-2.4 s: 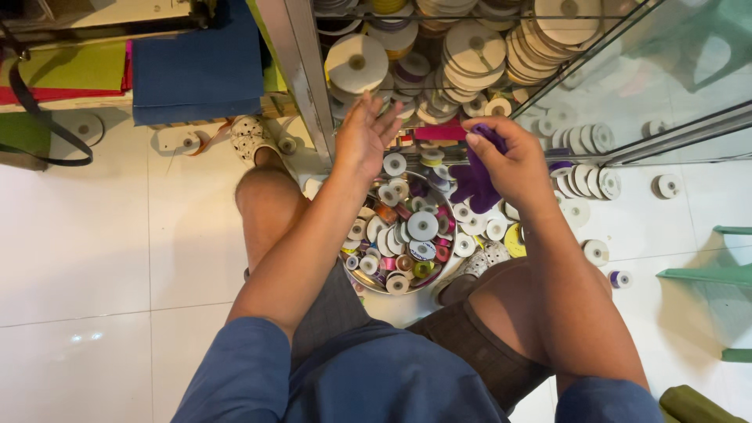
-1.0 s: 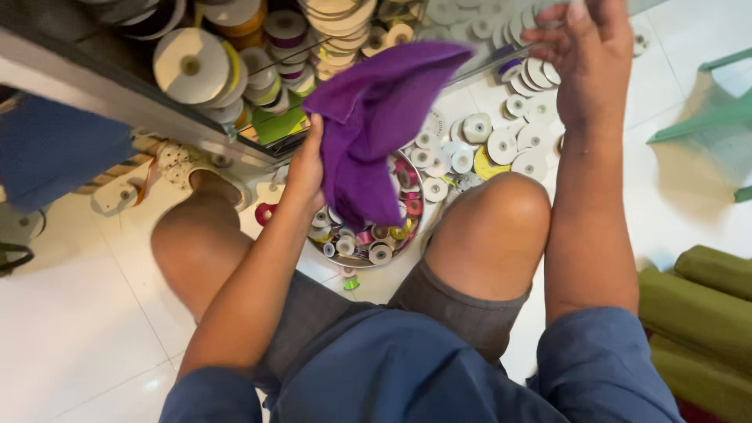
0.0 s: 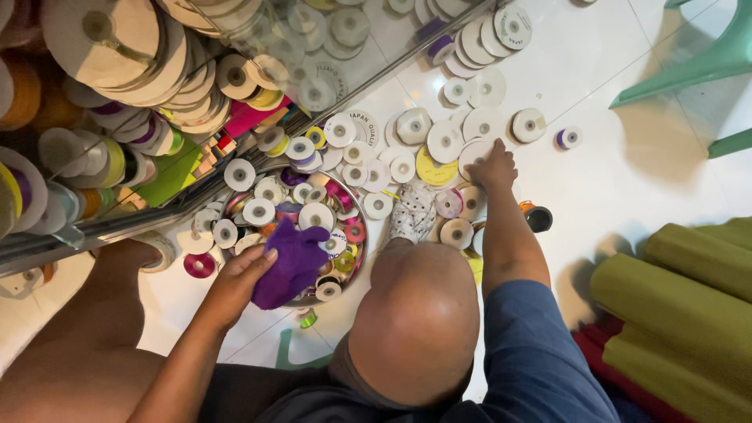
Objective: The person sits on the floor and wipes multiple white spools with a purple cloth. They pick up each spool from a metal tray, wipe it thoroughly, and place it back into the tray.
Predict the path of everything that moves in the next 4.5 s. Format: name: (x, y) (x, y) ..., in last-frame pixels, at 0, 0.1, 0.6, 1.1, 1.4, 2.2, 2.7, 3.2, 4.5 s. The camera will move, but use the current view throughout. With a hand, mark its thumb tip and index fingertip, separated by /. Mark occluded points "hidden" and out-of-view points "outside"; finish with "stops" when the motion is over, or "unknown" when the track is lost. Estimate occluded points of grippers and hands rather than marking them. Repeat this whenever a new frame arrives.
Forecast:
purple cloth: (290, 261) (288, 268) (237, 268) (103, 289) (134, 293) (161, 295) (58, 385) (106, 341) (151, 338)
large white ribbon spool: (477, 160) (476, 155) (372, 147) (126, 280) (121, 305) (232, 271) (82, 314) (154, 292) (204, 272)
large white spool with purple ribbon: hidden hidden (376, 155) (244, 244) (93, 346) (239, 327) (219, 246) (292, 235) (294, 323)
left hand: (277, 259)/(288, 250) (272, 263)/(283, 249) (254, 317)/(245, 287) (133, 320)/(87, 247) (138, 289)/(85, 251) (225, 332)/(156, 247) outside/(1, 333) (84, 312)/(88, 307) (138, 295)/(166, 319)
right hand: (472, 172)/(500, 144) (472, 160)/(497, 145) (379, 172)/(373, 128) (115, 357)/(93, 299) (70, 390)/(68, 294) (193, 289)/(189, 272) (207, 254)/(197, 194) (258, 135)/(246, 223) (201, 288)/(222, 293)

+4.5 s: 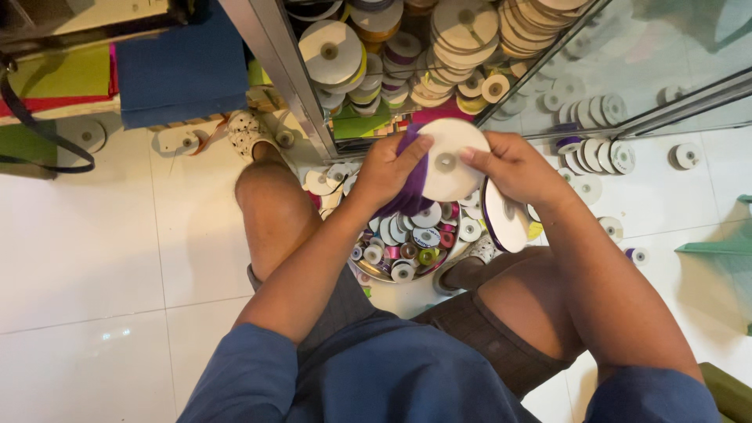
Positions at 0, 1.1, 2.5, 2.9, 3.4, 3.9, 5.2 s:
purple cloth: (409, 176) (416, 189) (407, 162) (385, 210) (405, 163) (388, 183) (413, 165)
large white ribbon spool: (447, 161) (443, 197) (424, 133) (433, 192) (436, 143) (425, 167) (434, 142)
large white spool with purple ribbon: (505, 211) (519, 219) (463, 213) (501, 238) (457, 224) (486, 227) (470, 217)
left hand: (436, 142)/(423, 171) (444, 196)/(435, 195) (415, 134)/(411, 132) (443, 162)/(426, 179) (414, 133)/(418, 133) (398, 124)/(400, 158) (414, 146)/(412, 133)
right hand: (461, 161)/(464, 174) (466, 191)/(468, 195) (436, 158)/(439, 170) (450, 214)/(455, 219) (425, 167)/(430, 180) (445, 173)/(447, 177) (441, 165)/(446, 171)

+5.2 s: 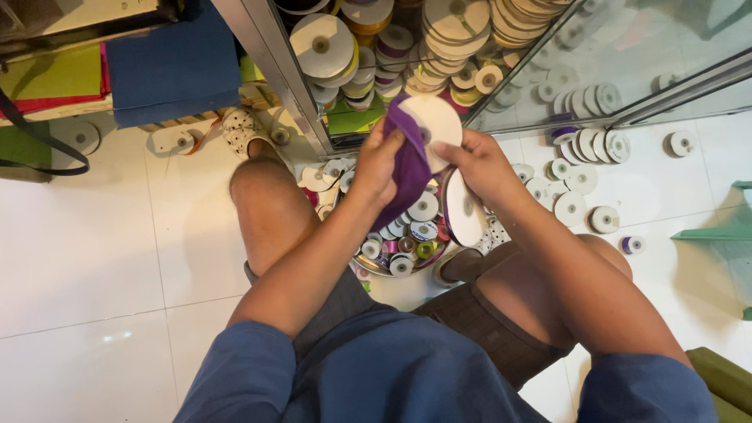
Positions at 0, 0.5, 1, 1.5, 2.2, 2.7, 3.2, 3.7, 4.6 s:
purple cloth: (407, 159) (401, 154) (400, 164) (400, 167) (409, 177) (398, 161) (391, 184) (393, 125) (398, 164)
large white ribbon spool: (425, 134) (423, 87) (458, 16) stops
large white spool with purple ribbon: (464, 208) (467, 145) (466, 90) (457, 106) (428, 144) (418, 147) (408, 142) (468, 77) (427, 154)
left hand: (407, 139)/(405, 126) (400, 124)/(409, 128) (399, 140)/(407, 140) (400, 141)/(407, 138) (397, 130)/(405, 144) (400, 124)/(403, 142) (376, 114)/(389, 151) (365, 110)/(394, 125) (421, 142)/(415, 154)
right hand: (434, 158)/(439, 163) (457, 86)/(451, 89) (475, 42)/(474, 63) (463, 51)/(447, 76) (424, 140)/(422, 122) (421, 148)/(428, 140) (417, 154)/(427, 151) (473, 112)/(461, 121) (434, 163)/(439, 170)

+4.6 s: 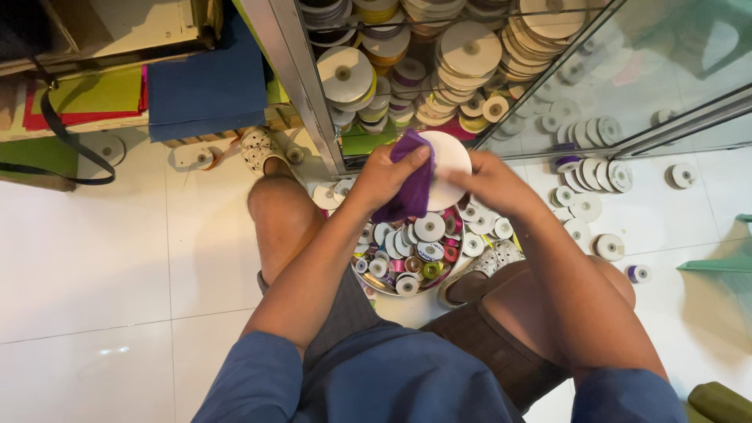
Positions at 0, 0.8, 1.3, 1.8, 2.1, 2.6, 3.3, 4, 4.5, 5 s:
purple cloth: (410, 179) (420, 208) (415, 181) (420, 183) (405, 185) (414, 175) (408, 177) (422, 190) (425, 185) (428, 192)
large white spool with purple ribbon: (437, 170) (456, 200) (446, 175) (450, 166) (424, 176) (440, 162) (430, 163) (451, 167) (452, 168) (454, 161)
left hand: (432, 159)/(426, 170) (444, 214)/(447, 199) (437, 188)/(431, 175) (441, 172)/(439, 168) (394, 140)/(414, 159) (431, 157)/(424, 154) (412, 142)/(417, 171) (441, 172)/(441, 155) (450, 184)/(444, 171) (438, 151)/(440, 172)
right hand: (443, 179)/(448, 187) (440, 195)/(454, 193) (445, 157)/(448, 161) (457, 154)/(459, 157) (436, 177)/(444, 177) (447, 166)/(445, 155) (430, 179)/(434, 193) (454, 153)/(456, 163) (453, 155)/(458, 157) (463, 147)/(462, 144)

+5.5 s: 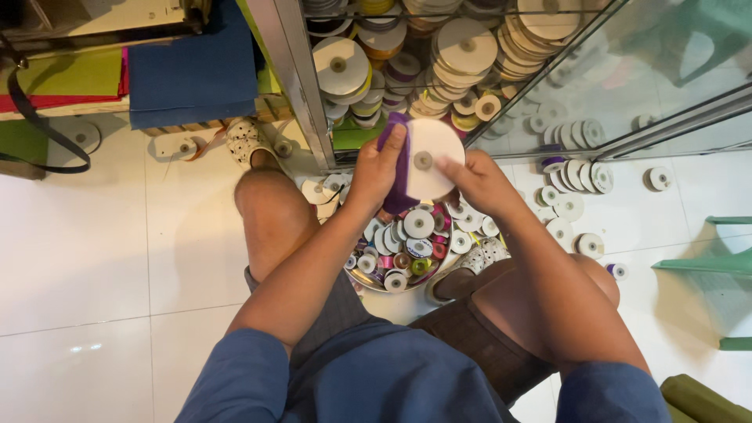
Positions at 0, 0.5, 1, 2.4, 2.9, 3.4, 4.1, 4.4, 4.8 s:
purple cloth: (397, 167) (412, 186) (419, 182) (376, 163) (367, 151) (332, 140) (339, 142) (348, 147) (370, 152)
large white spool with purple ribbon: (425, 160) (428, 151) (455, 113) (475, 39) stops
left hand: (406, 134)/(407, 165) (416, 133)/(413, 170) (403, 144)/(427, 142) (370, 132)/(377, 139) (354, 121)/(368, 128) (333, 122)/(338, 127) (333, 126)/(334, 129) (341, 133)/(341, 143) (369, 135)/(368, 145)
right hand: (437, 170)/(442, 201) (431, 159)/(437, 159) (466, 131)/(466, 128) (481, 77)/(475, 77) (457, 114)/(457, 101) (416, 228)/(422, 212) (444, 202)/(447, 192) (495, 176)/(492, 168) (482, 182)/(495, 175)

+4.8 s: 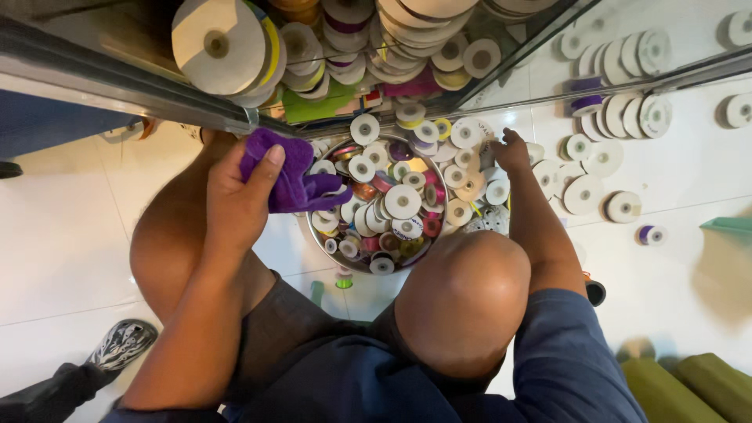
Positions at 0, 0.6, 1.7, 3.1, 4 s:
purple cloth: (290, 174) (288, 172) (339, 161) (322, 243) (321, 242)
white spool printed Japan Quality: (479, 136) (481, 134) (352, 227) (369, 216) (380, 191)
left hand: (285, 151)/(287, 163) (291, 158)/(290, 179) (337, 145)/(342, 102) (333, 203)/(343, 208) (333, 211)/(344, 199)
right hand: (487, 139)/(506, 125) (493, 143)/(497, 140) (325, 187)/(322, 129) (371, 198)/(378, 184) (364, 191)/(383, 171)

